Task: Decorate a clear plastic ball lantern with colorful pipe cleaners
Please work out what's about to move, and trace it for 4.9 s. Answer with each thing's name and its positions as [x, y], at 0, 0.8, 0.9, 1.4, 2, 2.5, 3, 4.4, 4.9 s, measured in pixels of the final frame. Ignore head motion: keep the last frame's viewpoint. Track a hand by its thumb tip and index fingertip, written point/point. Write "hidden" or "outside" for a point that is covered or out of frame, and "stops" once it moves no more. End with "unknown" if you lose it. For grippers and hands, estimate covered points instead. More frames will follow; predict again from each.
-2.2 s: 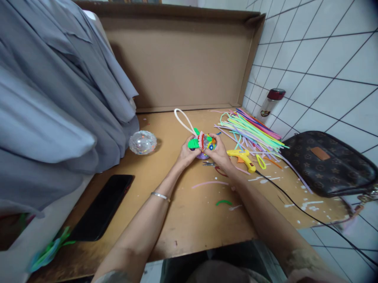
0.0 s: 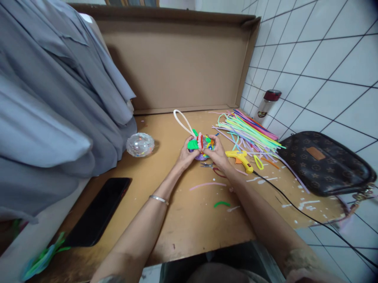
yellow hot glue gun: [240, 158] [236, 156] [236, 155] [239, 143] [223, 143] stops
right hand: [201, 149]/[207, 136] [233, 156]/[244, 156] [233, 157]/[244, 158] [237, 148]/[246, 145] [223, 149]/[230, 144] stops

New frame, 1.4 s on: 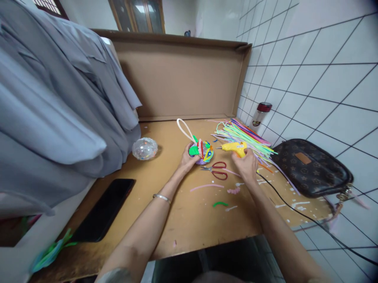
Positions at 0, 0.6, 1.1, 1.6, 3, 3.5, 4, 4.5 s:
yellow hot glue gun: [236, 148] [221, 147] stops
right hand: [234, 152]/[242, 150] [222, 153]/[227, 149] [221, 154]/[226, 148] [222, 154]/[225, 149] stops

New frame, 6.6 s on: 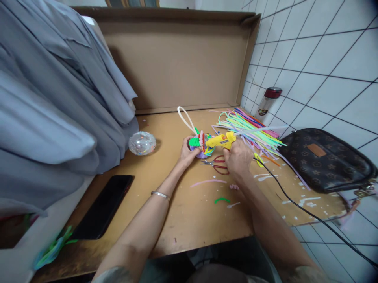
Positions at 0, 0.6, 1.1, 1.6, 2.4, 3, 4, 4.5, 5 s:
yellow hot glue gun: [223, 140] [222, 140] [223, 140] [234, 137] [242, 145] [242, 148] stops
right hand: [227, 148]/[229, 144] [227, 149]/[229, 145] [227, 148]/[230, 145] [230, 144]/[237, 143] [243, 148]/[248, 145] [214, 151]/[214, 145] [206, 144]/[200, 136] stops

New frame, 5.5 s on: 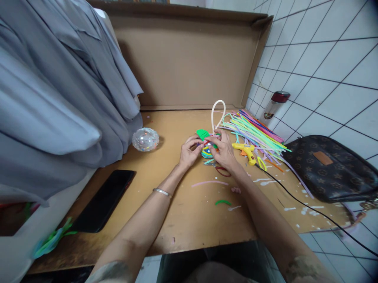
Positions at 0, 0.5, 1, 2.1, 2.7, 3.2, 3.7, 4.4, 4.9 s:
left hand: [205, 146]/[204, 145] [206, 145]/[202, 141] [206, 145]/[204, 139] [205, 145]/[204, 140] [206, 145]/[202, 141] [204, 144]/[203, 140] [202, 144]/[198, 140] [201, 143]/[195, 142] [201, 145]/[199, 139]
right hand: [209, 146]/[203, 138] [210, 146]/[204, 138] [209, 146]/[207, 134] [211, 147]/[204, 140] [210, 147]/[208, 132] [223, 144]/[222, 133] [220, 144]/[227, 136] [217, 145]/[226, 136] unknown

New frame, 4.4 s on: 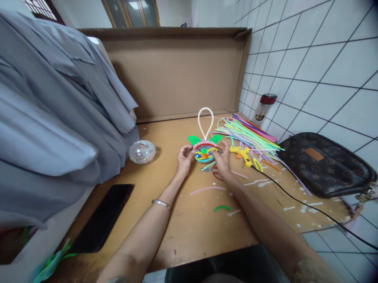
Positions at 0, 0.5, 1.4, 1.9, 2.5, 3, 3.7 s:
left hand: [195, 150]/[190, 149] [196, 152]/[193, 146] [196, 152]/[194, 146] [196, 151]/[195, 148] [196, 151]/[195, 148] [197, 151]/[195, 149] [201, 153]/[197, 145]

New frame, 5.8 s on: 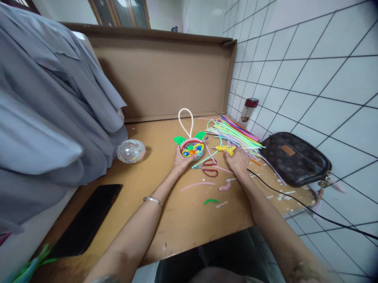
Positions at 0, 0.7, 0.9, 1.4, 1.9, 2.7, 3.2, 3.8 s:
ball lantern decorated with pipe cleaners: [192, 149] [192, 150] [191, 149] [193, 149] [181, 143] [191, 141] [196, 141] [195, 137]
yellow hot glue gun: [227, 149] [233, 144] [236, 144] stops
left hand: [196, 155]/[186, 147] [196, 156]/[185, 147] [196, 156]/[185, 147] [197, 156]/[186, 146] [187, 147]/[175, 140] unknown
right hand: [226, 151]/[232, 151] [232, 149]/[238, 148] [237, 148]/[238, 148] [237, 152]/[239, 150] stops

